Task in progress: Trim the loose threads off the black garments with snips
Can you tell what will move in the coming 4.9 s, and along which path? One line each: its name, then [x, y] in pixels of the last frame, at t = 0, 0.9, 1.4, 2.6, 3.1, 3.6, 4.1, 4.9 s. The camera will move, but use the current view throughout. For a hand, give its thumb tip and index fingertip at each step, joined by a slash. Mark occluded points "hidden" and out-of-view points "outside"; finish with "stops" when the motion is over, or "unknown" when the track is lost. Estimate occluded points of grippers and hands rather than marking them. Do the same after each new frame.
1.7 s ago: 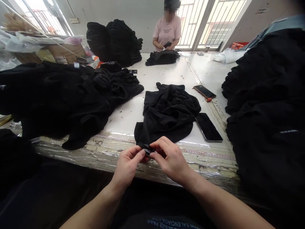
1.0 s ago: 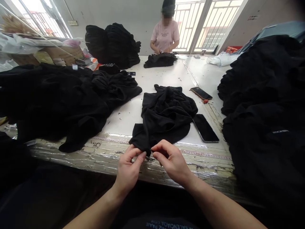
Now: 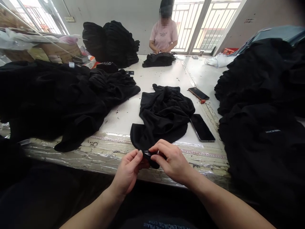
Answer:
black garment: [155, 128] [161, 140] [169, 148] [175, 145] [173, 162] [172, 168] [172, 158] [160, 128]
thread snips: [152, 155] [175, 183] [165, 158] [172, 162] [196, 150] [174, 159] [203, 135] [214, 114]
left hand: [144, 152]/[147, 156] [144, 132]/[144, 136] [155, 149]/[156, 151] [167, 155]/[169, 159] [166, 156]/[166, 162] [164, 154]/[165, 158] [163, 156]/[165, 161] [164, 178]/[171, 179]
right hand: [154, 155]/[151, 154] [178, 186]/[172, 180] [167, 160]/[162, 155] [172, 158]/[167, 157] [183, 148]/[184, 157] [175, 162]/[171, 157] [197, 127]/[193, 123] [202, 120]/[200, 114]

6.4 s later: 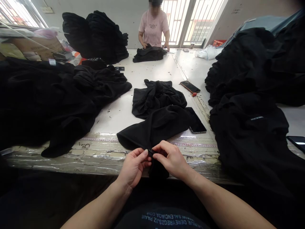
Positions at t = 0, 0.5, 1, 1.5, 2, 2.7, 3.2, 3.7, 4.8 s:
thread snips: [156, 153] [161, 155] [155, 153] [156, 153] [154, 152] [155, 152] [152, 151] [151, 152] [149, 154]
left hand: [150, 151]/[147, 153] [146, 147]/[145, 150] [148, 151]/[142, 142] [153, 153]/[147, 145] [154, 155]/[149, 147] [150, 151]/[149, 150] [152, 154]/[151, 153] [151, 154]/[150, 153] [152, 156]/[151, 157]

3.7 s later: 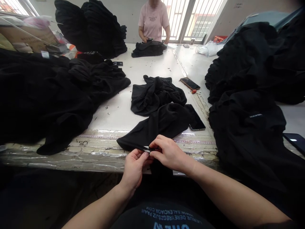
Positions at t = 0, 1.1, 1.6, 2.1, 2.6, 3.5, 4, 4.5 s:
thread snips: [151, 149] [149, 151] [148, 151] [146, 152] [145, 152] [145, 150] [141, 148] [142, 147]
left hand: [151, 151]/[149, 150] [152, 153]/[151, 154] [149, 153]/[149, 153] [151, 154]/[153, 154] [152, 155]/[154, 156] [127, 144]/[127, 145] [133, 147]/[130, 141] [138, 148]/[135, 142]
right hand: [153, 152]/[151, 151] [151, 152]/[149, 152] [151, 153]/[148, 152] [150, 153]/[148, 153] [148, 155]/[145, 153] [146, 156]/[144, 154] [142, 149]/[141, 146] [143, 150]/[141, 148]

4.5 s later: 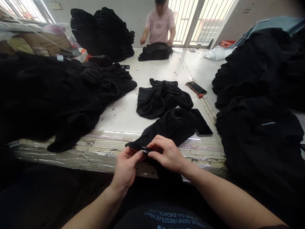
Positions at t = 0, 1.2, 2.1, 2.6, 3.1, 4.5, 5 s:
black garment: [164, 130] [165, 130] [164, 129] [164, 130] [164, 129] [168, 190] [114, 185]

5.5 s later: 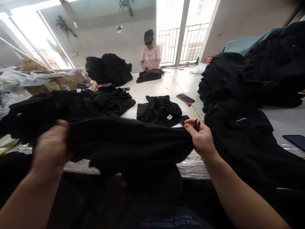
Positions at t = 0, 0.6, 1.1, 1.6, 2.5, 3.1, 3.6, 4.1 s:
black garment: [133, 145] [159, 157] [154, 154] [153, 161] [154, 155] [155, 157] [162, 142] [177, 146]
thread snips: [196, 125] [195, 131] [183, 160] [140, 149] [182, 161] [186, 159] [178, 137] [252, 111]
left hand: [77, 125]/[81, 131] [113, 144]/[112, 143] [134, 153]/[134, 156] [129, 146]/[129, 152] [133, 151]/[137, 149] [133, 149]/[135, 148] [131, 122]/[131, 120] [123, 107]/[123, 110]
right hand: [184, 124]/[185, 124] [189, 130]/[187, 130] [181, 165]/[181, 160] [143, 150]/[141, 146] [186, 162]/[177, 160] [187, 156]/[177, 155] [192, 129]/[185, 128] [223, 115]/[219, 117]

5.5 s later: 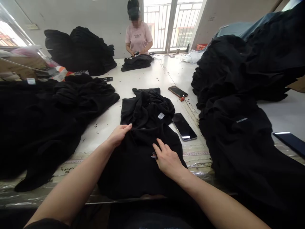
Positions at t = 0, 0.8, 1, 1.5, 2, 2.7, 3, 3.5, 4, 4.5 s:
black garment: [141, 165] [143, 166] [151, 163] [150, 170] [151, 175] stops
thread snips: [154, 156] [156, 157] [186, 136] [179, 138] [170, 148] stops
left hand: [134, 124]/[132, 133] [170, 123]/[168, 122] [167, 122]/[166, 123] [160, 140]/[161, 137] [162, 144]/[165, 138] [162, 145]/[165, 138] [162, 142]/[163, 136] [163, 143]/[164, 137] [163, 142]/[164, 138] [165, 142]/[165, 138]
right hand: [158, 155]/[153, 144] [160, 158]/[155, 149] [181, 139]/[180, 131] [176, 141]/[174, 133] [174, 149]/[167, 144] [174, 149]/[167, 148] [176, 147]/[170, 143] [172, 149]/[165, 147] stops

